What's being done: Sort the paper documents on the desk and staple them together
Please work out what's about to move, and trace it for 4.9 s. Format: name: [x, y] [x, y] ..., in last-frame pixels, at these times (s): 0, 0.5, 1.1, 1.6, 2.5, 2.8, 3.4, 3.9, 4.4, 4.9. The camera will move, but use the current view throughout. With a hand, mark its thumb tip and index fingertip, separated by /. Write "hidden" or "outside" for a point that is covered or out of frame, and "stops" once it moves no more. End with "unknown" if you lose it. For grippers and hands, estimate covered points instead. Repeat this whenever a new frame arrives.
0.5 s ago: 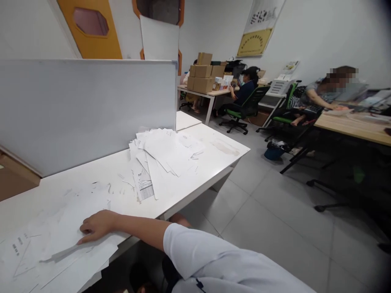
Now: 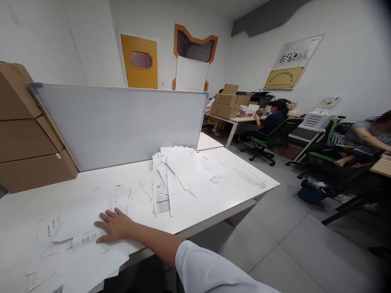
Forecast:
blank white paper sheet: [92, 221] [124, 227] [170, 235] [177, 247] [170, 237] [172, 239] [186, 265] [169, 273] [161, 284] [189, 170]

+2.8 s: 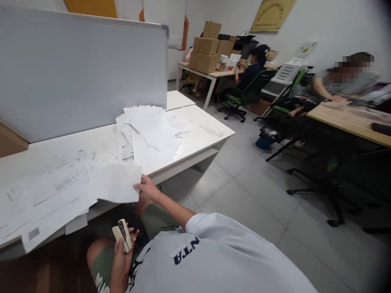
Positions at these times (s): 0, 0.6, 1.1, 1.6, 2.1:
cream stapler: [123, 236] [130, 220] [120, 223] [121, 228] [121, 241]
blank white paper sheet: [116, 182] [131, 197] [114, 204] [109, 211] [143, 128]
left hand: [121, 231]/[123, 224] [132, 217]/[127, 214] [121, 217]/[118, 219] [120, 224]/[119, 222] [122, 239]/[125, 235]
right hand: [132, 182]/[134, 178] [140, 195]/[138, 191] [142, 201]/[138, 199] [139, 199]/[139, 202] [158, 134]/[158, 133]

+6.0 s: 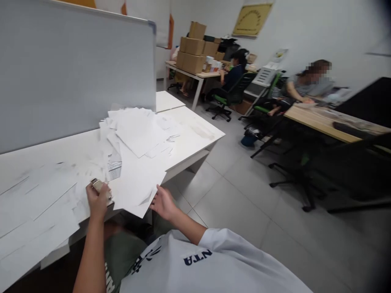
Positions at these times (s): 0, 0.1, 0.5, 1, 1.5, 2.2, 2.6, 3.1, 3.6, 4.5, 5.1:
cream stapler: hidden [98, 188] [100, 188] [103, 189] [107, 195] [104, 196] [101, 198] [99, 197] [102, 195] [112, 199] [120, 197]
set of white sheets with oval stamp: [137, 189] [134, 186] [133, 188] [136, 193] [144, 198] [150, 193] [151, 193] [151, 190] [151, 190] [149, 192] [151, 194]
right hand: [153, 187]/[147, 190] [152, 184]/[148, 188] [146, 195]/[147, 191] [145, 204]/[144, 196] [149, 206]/[149, 200] [155, 197]/[155, 191] [155, 198]/[155, 191] [155, 198]/[155, 192] [155, 198]/[155, 192] [157, 194]/[157, 188] [157, 195]/[155, 188]

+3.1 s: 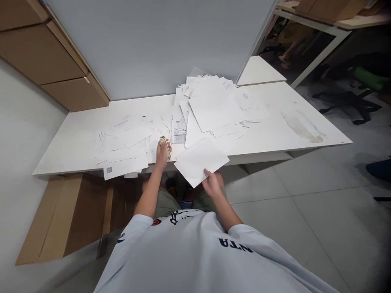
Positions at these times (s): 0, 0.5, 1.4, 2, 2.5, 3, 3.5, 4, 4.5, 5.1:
cream stapler: [165, 146] [167, 146] [173, 153] [179, 154] [185, 159] [189, 158] [201, 165] [201, 164] [206, 159] [175, 159]
set of white sheets with oval stamp: [201, 161] [201, 161] [201, 162] [203, 164] [207, 162] [205, 164] [216, 170] [216, 172] [213, 174] [187, 169]
left hand: [163, 141]/[168, 142] [167, 141]/[169, 141] [181, 156]/[175, 148] [183, 158]/[182, 150] [184, 160]/[187, 152] [182, 155]/[189, 151] [191, 161]/[198, 160] [188, 159]/[198, 157] [188, 157]/[201, 151] [167, 157]/[175, 151]
right hand: [205, 169]/[206, 164] [205, 169]/[206, 164] [213, 166]/[213, 161] [212, 168]/[212, 161] [218, 168]/[216, 162] [217, 168]/[214, 164] [230, 171]/[226, 166] [230, 174]/[226, 169] [230, 172]/[224, 166] [199, 173]/[196, 167]

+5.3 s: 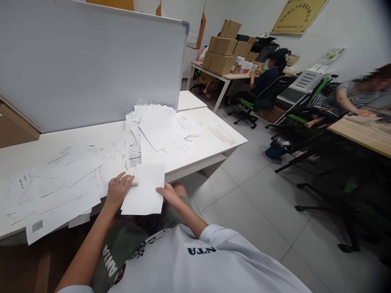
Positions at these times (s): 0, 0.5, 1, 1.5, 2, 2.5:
cream stapler: [130, 183] [125, 183] [120, 178] stops
set of white sheets with oval stamp: [144, 189] [145, 181] [143, 180] [146, 184] [144, 191] [147, 185]
left hand: [128, 184]/[135, 176] [128, 189]/[132, 173] [138, 158]/[138, 154] [139, 162]/[138, 159] [135, 168]/[140, 158] [115, 158]/[116, 150]
right hand: [154, 189]/[153, 185] [156, 183]/[154, 177] [153, 180]/[156, 165] [156, 183]/[158, 167] [156, 184]/[159, 171] [155, 182]/[162, 169]

